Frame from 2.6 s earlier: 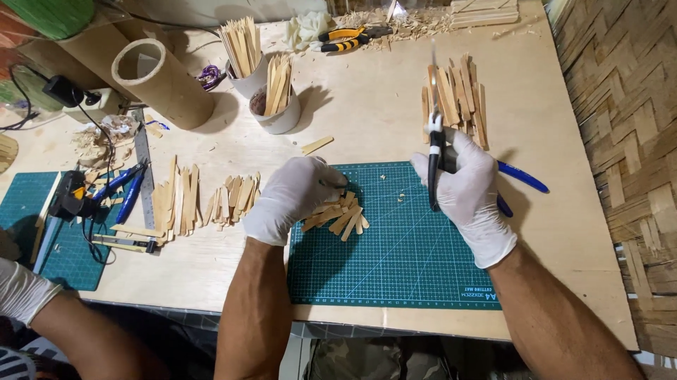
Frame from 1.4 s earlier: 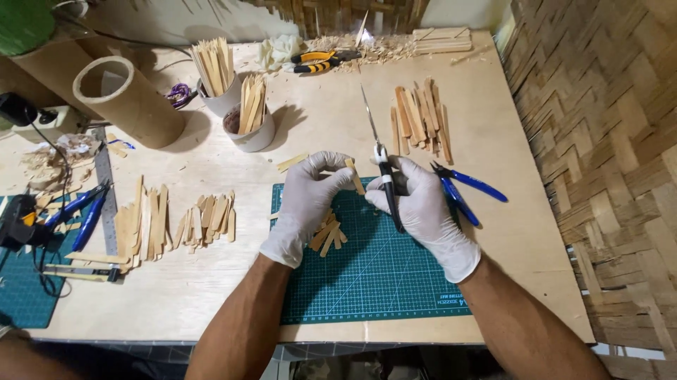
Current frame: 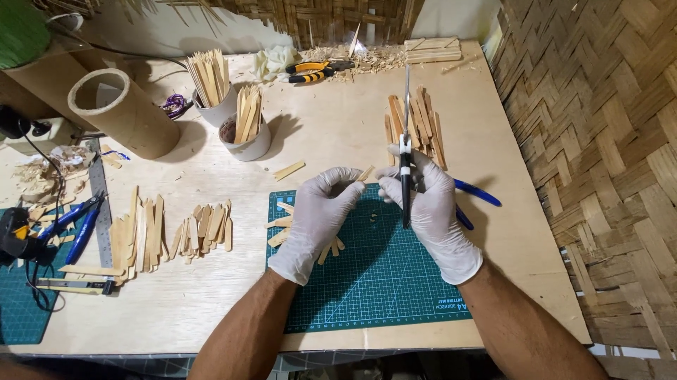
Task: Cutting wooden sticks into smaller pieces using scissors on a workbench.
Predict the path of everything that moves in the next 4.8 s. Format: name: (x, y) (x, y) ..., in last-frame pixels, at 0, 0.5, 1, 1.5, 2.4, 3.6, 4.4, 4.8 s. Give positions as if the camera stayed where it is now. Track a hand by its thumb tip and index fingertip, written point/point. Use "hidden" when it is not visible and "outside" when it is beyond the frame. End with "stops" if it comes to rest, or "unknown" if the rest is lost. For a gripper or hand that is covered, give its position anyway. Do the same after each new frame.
black and white scissors: (405, 148) (391, 159) (393, 159) (365, 183) (358, 196) stops
short flat wooden stick: (365, 174) (354, 184) (361, 179) (310, 151) (318, 155) (315, 158) (323, 161) (321, 162)
left hand: (366, 187)/(366, 176) (369, 190)/(366, 182) (368, 187)/(366, 193) (314, 151)/(320, 163) (327, 157)/(330, 171) (324, 159)/(329, 171) (340, 163)/(339, 178) (336, 165)/(338, 180)
right hand: (379, 181)/(391, 149) (371, 190)/(383, 158) (374, 193)/(380, 159) (355, 216)/(354, 195) (353, 230)/(348, 202) (347, 229)/(349, 212) (341, 228)/(347, 199) (341, 228)/(350, 207)

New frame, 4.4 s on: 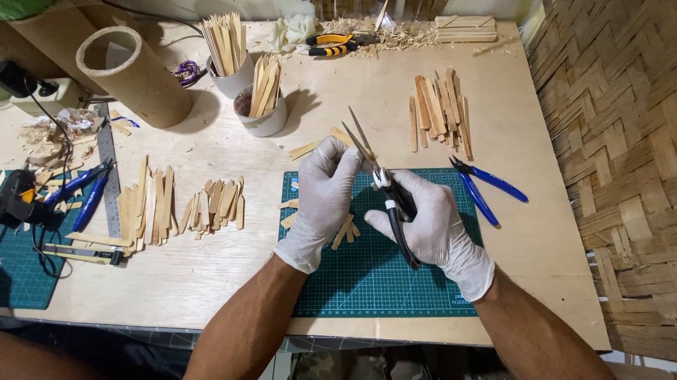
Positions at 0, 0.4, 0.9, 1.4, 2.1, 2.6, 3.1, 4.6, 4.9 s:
black and white scissors: (382, 182) (379, 181) (381, 175) (376, 180) (428, 143) (425, 144) (377, 199) (367, 204) (371, 203)
short flat wooden stick: (349, 141) (347, 142) (349, 138) (328, 128) (388, 161) (382, 160) (303, 115) (311, 133) (338, 142)
left hand: (367, 144)/(365, 161) (362, 146)/(364, 163) (367, 140)/(369, 155) (341, 128)/(342, 140) (395, 174)/(390, 175) (385, 162)/(389, 155) (301, 117)/(315, 110) (332, 145)/(324, 158) (366, 156)/(347, 178)
right hand: (363, 214)/(370, 184) (362, 214)/(373, 193) (360, 208)/(373, 185) (367, 227)/(372, 159) (390, 179)/(403, 142) (388, 187)/(394, 154) (378, 245)/(372, 236) (373, 250)/(355, 236) (379, 256)/(381, 253)

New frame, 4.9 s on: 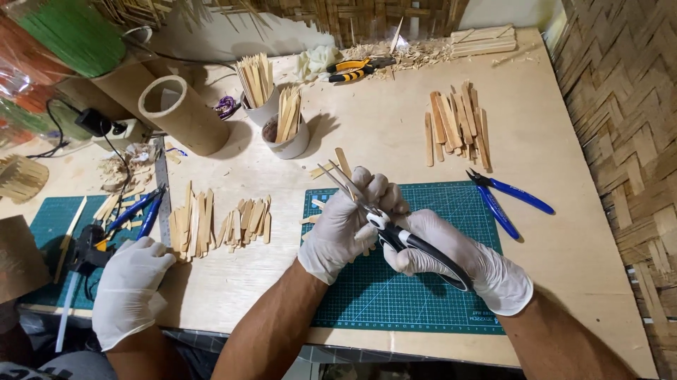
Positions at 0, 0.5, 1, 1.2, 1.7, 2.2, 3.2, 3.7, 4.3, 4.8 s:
right hand: (383, 271)/(391, 268) (374, 270)/(386, 256) (384, 274)/(382, 256) (383, 269)/(386, 254) (387, 273)/(376, 251) (384, 292)/(361, 250) (396, 270)/(373, 253) (392, 280)/(380, 261) (368, 252)/(374, 245) (370, 263)/(379, 251)

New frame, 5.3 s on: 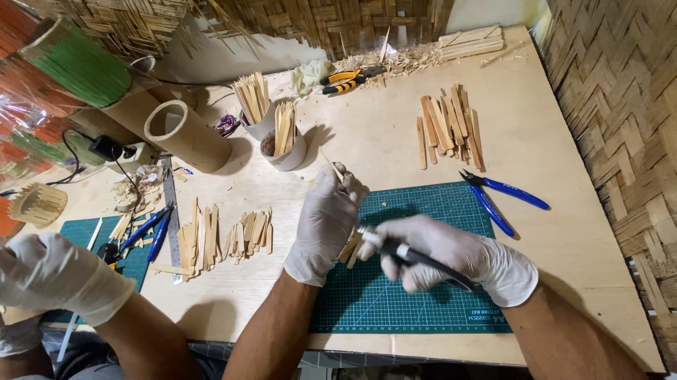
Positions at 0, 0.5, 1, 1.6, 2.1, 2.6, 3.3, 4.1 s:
black and white scissors: (376, 241) (432, 162) (437, 162) (412, 174) (381, 204) stops
short flat wooden stick: (332, 166) (376, 179) (385, 184) (347, 167) (329, 165) (335, 167) (339, 167) (344, 173)
left hand: (335, 169)/(340, 171) (383, 183)/(386, 192) (395, 187)/(393, 192) (360, 168)/(357, 175) (340, 160)/(343, 170) (348, 165)/(351, 175) (355, 169)/(361, 180) (356, 175)/(363, 190)
right hand: (367, 236)/(364, 215) (393, 197)/(407, 162) (402, 193)/(414, 162) (392, 207)/(394, 175) (373, 240)/(373, 207) (376, 237)/(377, 205) (377, 234)/(375, 204) (377, 237)/(375, 210)

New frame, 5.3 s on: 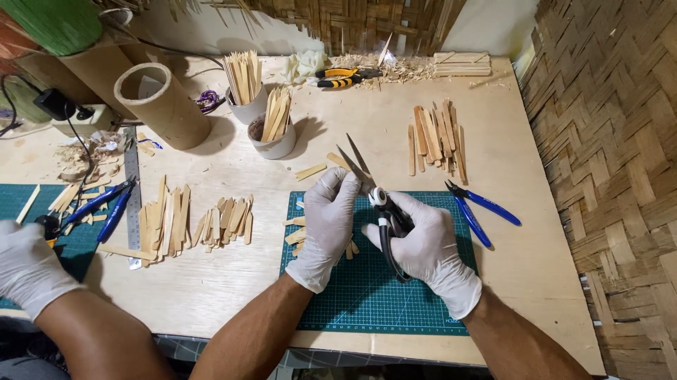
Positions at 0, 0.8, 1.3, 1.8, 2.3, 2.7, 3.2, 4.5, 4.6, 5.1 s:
black and white scissors: (379, 198) (382, 198) (381, 195) (372, 198) (394, 196) (397, 195) (393, 193) (386, 197) stops
short flat wooden stick: (345, 165) (350, 169) (350, 166) (334, 155) (364, 159) (371, 157) stops
left hand: (363, 167)/(367, 182) (375, 172)/(378, 183) (373, 173)/(377, 178) (352, 163)/(357, 171) (370, 177)/(371, 188) (369, 176)/(372, 181) (367, 170)/(368, 172) (374, 170)/(375, 178) stops
right hand: (367, 227)/(373, 196) (378, 224)/(383, 188) (375, 220)/(384, 186) (366, 235)/(377, 172) (386, 233)/(383, 193) (388, 229)/(387, 192) (385, 229)/(382, 197) (379, 228)/(373, 198) (380, 229)/(375, 201) (377, 231)/(375, 211)

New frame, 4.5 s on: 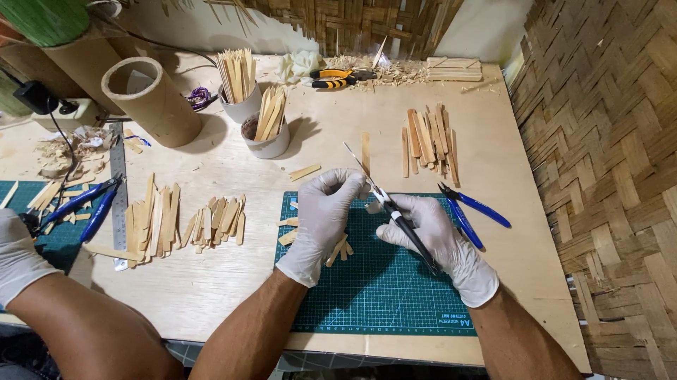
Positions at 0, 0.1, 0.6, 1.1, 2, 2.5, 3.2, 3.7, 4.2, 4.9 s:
black and white scissors: (381, 198) (382, 199) (378, 198) (378, 199) (452, 158) (463, 157) (460, 162) (458, 163) (468, 165) (441, 164)
short flat wooden stick: (365, 155) (366, 156) (364, 156) (362, 156) (408, 199) (412, 196) (409, 197) (407, 192) (409, 186) (395, 194)
left hand: (370, 172)/(370, 180) (371, 173)/(371, 181) (364, 174)/(369, 181) (365, 174)/(367, 179) (400, 214)/(401, 207) (398, 210)/(405, 202) (393, 205)/(399, 198) (393, 197)/(400, 199) (351, 187)/(356, 186) (302, 176)/(305, 169)
right hand: (374, 230)/(368, 199) (374, 231)/(370, 202) (371, 233)/(370, 213) (371, 232)/(369, 206) (411, 183)/(427, 159) (413, 182)/(432, 164) (412, 181)/(433, 164) (409, 182)/(429, 166) (412, 179)/(436, 162) (400, 184)/(420, 163)

